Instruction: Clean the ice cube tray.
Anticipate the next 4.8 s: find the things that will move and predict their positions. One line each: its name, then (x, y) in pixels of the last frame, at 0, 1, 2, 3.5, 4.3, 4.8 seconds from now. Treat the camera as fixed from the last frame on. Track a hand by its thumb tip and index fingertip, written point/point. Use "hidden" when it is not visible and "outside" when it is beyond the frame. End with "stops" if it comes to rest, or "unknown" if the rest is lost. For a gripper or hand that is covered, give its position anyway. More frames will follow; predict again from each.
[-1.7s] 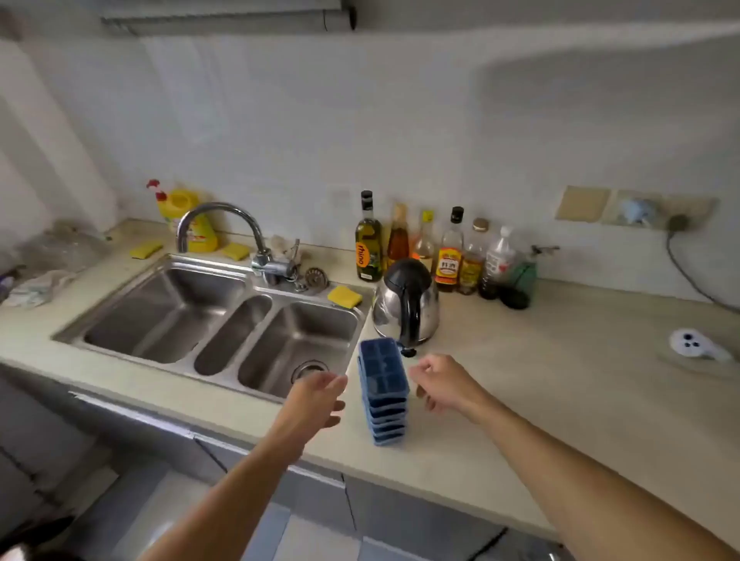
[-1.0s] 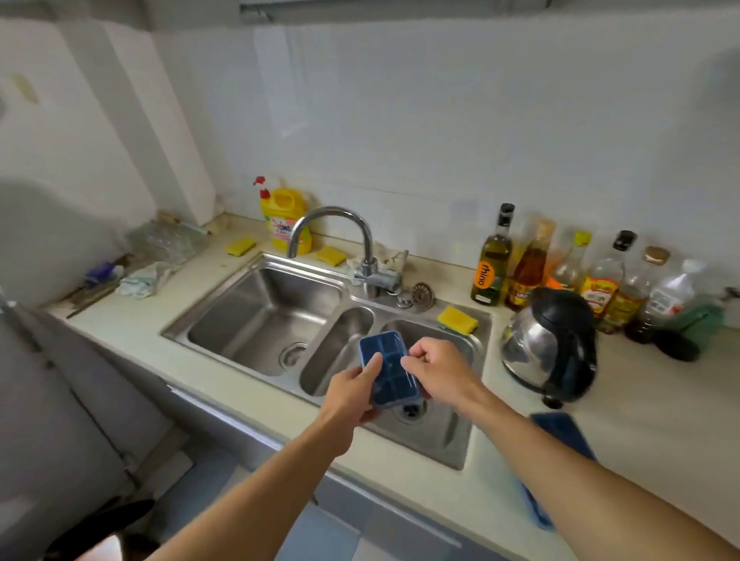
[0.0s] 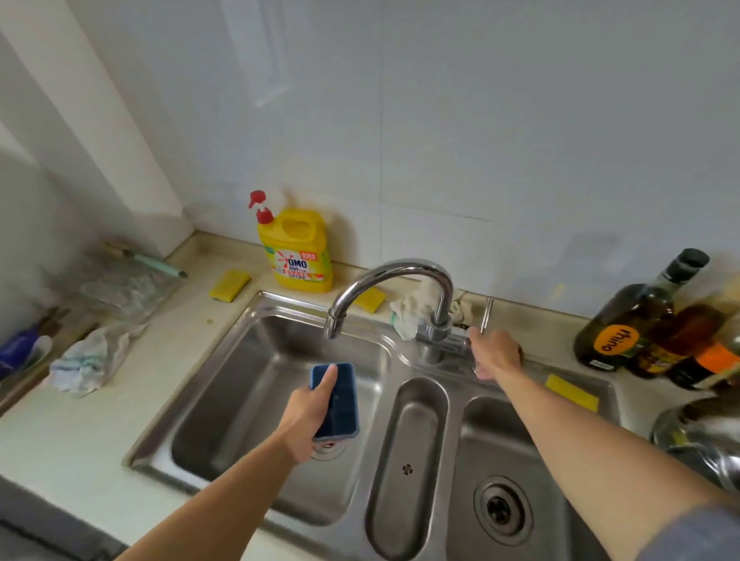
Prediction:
blue ice cube tray: (335, 401) (336, 372) (337, 367) (336, 373) (330, 370) (342, 360)
clear plastic tray lid: (335, 399) (334, 368) (336, 362) (326, 372) (332, 378) (378, 418)
left hand: (337, 370)/(334, 393) (340, 346)/(337, 362) (335, 336)/(350, 359) (340, 336)/(340, 354) (343, 339)/(342, 358) (342, 343)/(349, 352)
right hand: (472, 328)/(474, 353) (461, 345)/(471, 353) (317, 367)/(340, 355) (331, 367)/(330, 371) (334, 372)/(354, 365) (380, 456)/(406, 434)

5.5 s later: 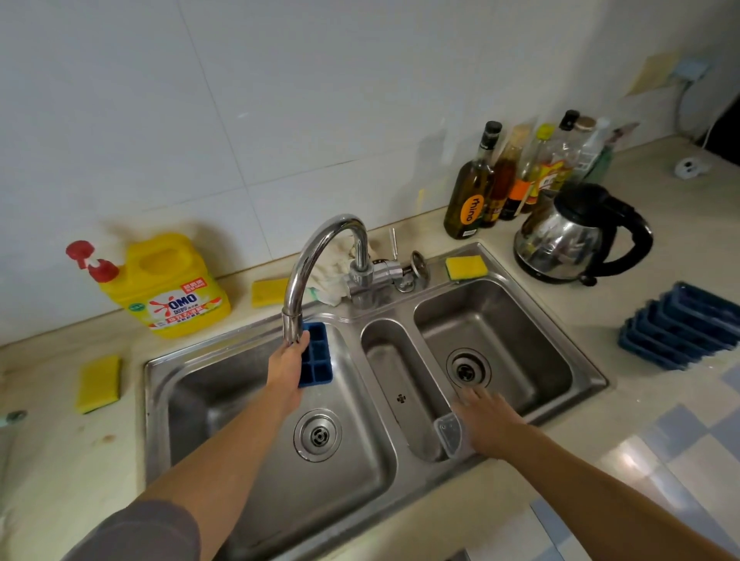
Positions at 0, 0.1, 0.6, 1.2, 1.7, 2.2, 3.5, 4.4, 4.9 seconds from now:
blue ice cube tray: (312, 355) (313, 360) (304, 371) (303, 349) (298, 346) (303, 345) (293, 351) (306, 352) (298, 359)
left hand: (310, 337)/(310, 338) (308, 338)/(309, 342) (293, 361)/(301, 355) (294, 368)/(306, 356) (278, 362)/(281, 352) (302, 358)/(292, 346) (279, 355)/(253, 343) (288, 355)/(289, 342) (273, 360)/(282, 343)
right hand: (467, 433)/(456, 401) (470, 430)/(455, 401) (336, 380)/(346, 369) (311, 351)/(301, 332) (316, 348)/(305, 346) (327, 349)/(319, 340) (314, 363)/(310, 363) (311, 355)/(312, 338) (320, 361)/(312, 355)

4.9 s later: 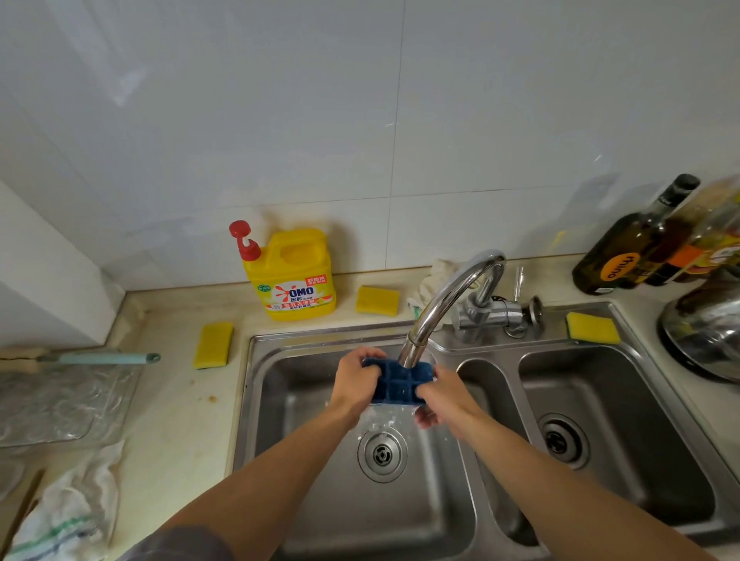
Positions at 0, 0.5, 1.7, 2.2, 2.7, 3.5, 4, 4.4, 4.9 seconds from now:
blue ice cube tray: (398, 382) (394, 382) (397, 374) (398, 368) (404, 382) (403, 391) (396, 378) (400, 376) (414, 384)
left hand: (374, 375)/(386, 361) (372, 371)/(385, 366) (369, 378)/(382, 363) (372, 355)/(376, 357) (398, 370)/(396, 357) (395, 380)/(405, 368) (373, 389)/(385, 370) (370, 347)/(390, 358) (370, 348)/(404, 364)
right hand: (419, 391)/(413, 382) (416, 388)/(406, 371) (410, 392)/(408, 374) (402, 383)/(409, 375) (413, 381)/(414, 376) (421, 376)/(411, 370) (412, 383)/(407, 363) (421, 358)/(414, 363) (447, 366)/(434, 372)

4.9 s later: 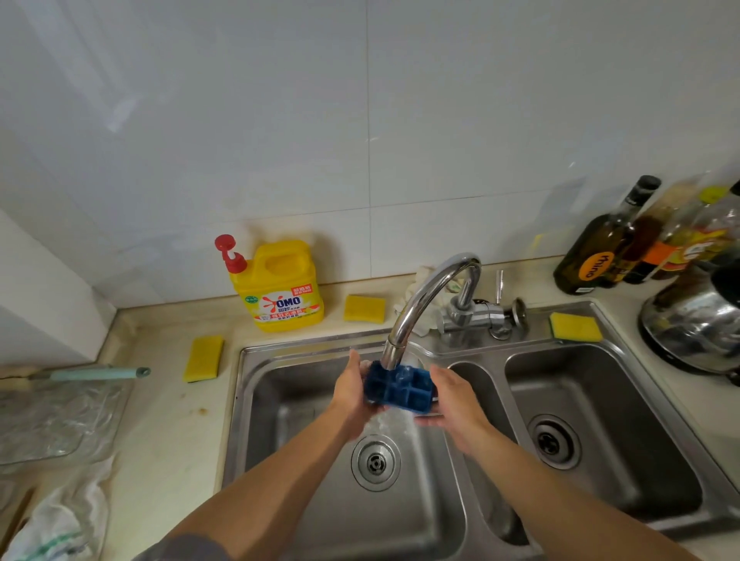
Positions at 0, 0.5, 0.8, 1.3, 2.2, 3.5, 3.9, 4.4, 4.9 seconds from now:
blue ice cube tray: (399, 387) (397, 386) (401, 396) (426, 420) (643, 437) (674, 448) outside outside outside
left hand: (356, 354)/(390, 368) (366, 360)/(380, 364) (362, 373)/(376, 376) (383, 406)/(383, 426) (518, 414)/(517, 431) (587, 441)/(590, 420) (644, 422)/(642, 410) outside outside
right hand: (430, 368)/(418, 375) (424, 364)/(403, 387) (422, 378)/(400, 414) (428, 427)/(431, 414) (629, 444)/(630, 415) (673, 458)/(660, 426) outside/(719, 447) outside outside

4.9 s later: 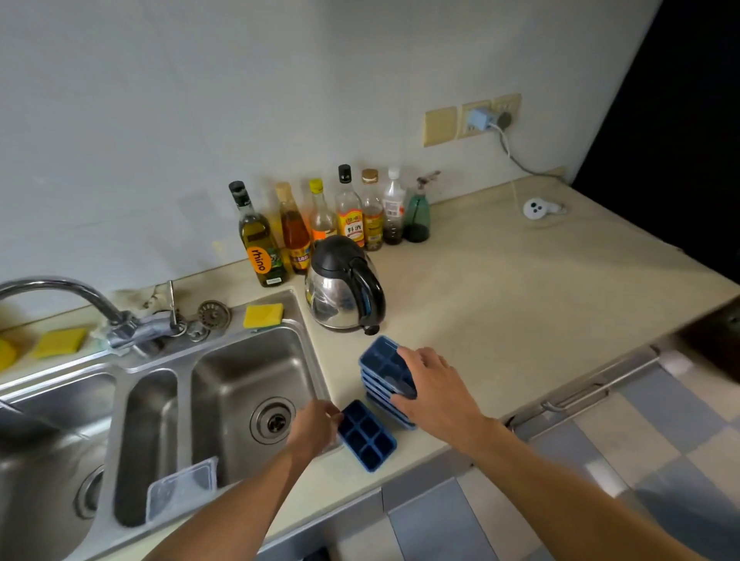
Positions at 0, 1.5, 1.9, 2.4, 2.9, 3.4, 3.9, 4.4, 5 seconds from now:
blue ice cube tray: (367, 435) hidden hidden hidden hidden hidden (325, 437) stops
blue ice cube tray: (390, 369) (15, 453) (3, 434) (10, 427) (15, 425) (39, 405) (48, 402) (47, 416) (36, 419)
clear plastic tray lid: (391, 364) (28, 447) (18, 428) (28, 423) (83, 393) (113, 406) (176, 456) (186, 499) (187, 497)
left hand: (340, 415)/(341, 421) outside/(55, 435) outside/(42, 420) (6, 396)/(46, 415) (3, 392)/(25, 422) (26, 385)/(47, 394) (36, 390)/(54, 393) (32, 400)/(45, 404) (19, 412)/(34, 407)
right hand: (393, 388)/(399, 348) outside/(15, 441) outside outside (44, 396)/(85, 390) (84, 437)/(115, 407) (171, 474)/(168, 440) (202, 492)/(176, 459) (62, 442)/(100, 399)

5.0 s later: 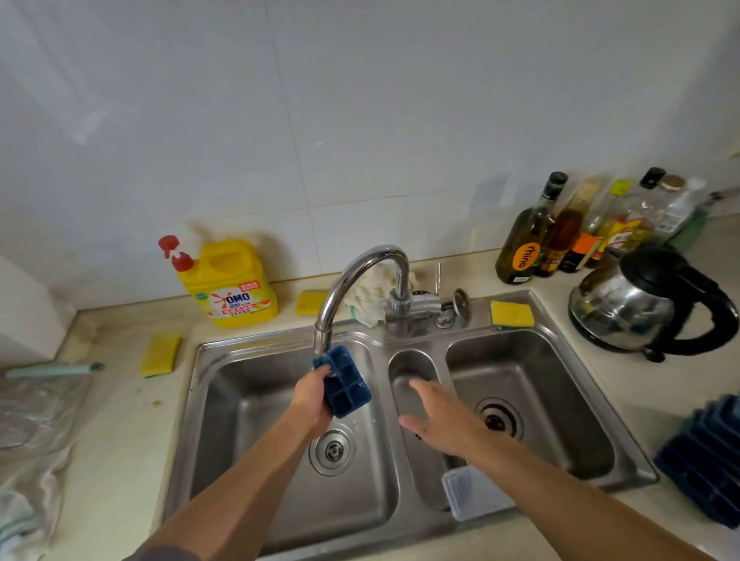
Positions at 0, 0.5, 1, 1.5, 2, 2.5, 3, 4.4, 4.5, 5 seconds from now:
blue ice cube tray: (342, 381) (343, 375) (329, 361) (315, 365) (317, 370) (329, 369) (339, 376) (325, 365) stops
left hand: (331, 370)/(337, 368) (320, 384)/(332, 376) (308, 372)/(314, 368) (301, 376)/(313, 368) (301, 371)/(313, 369) (312, 369)/(327, 369) (320, 359)/(324, 361) (307, 381)/(322, 367) (306, 376)/(319, 363) (313, 372)/(313, 356)
right hand: (399, 415)/(408, 375) (362, 367)/(359, 368) (346, 369)/(339, 360) (333, 362)/(325, 352) (334, 366)/(326, 351) (347, 367)/(338, 360) (339, 369)/(346, 368) (341, 367)/(336, 354) (336, 365)/(332, 345) (334, 370)/(343, 344)

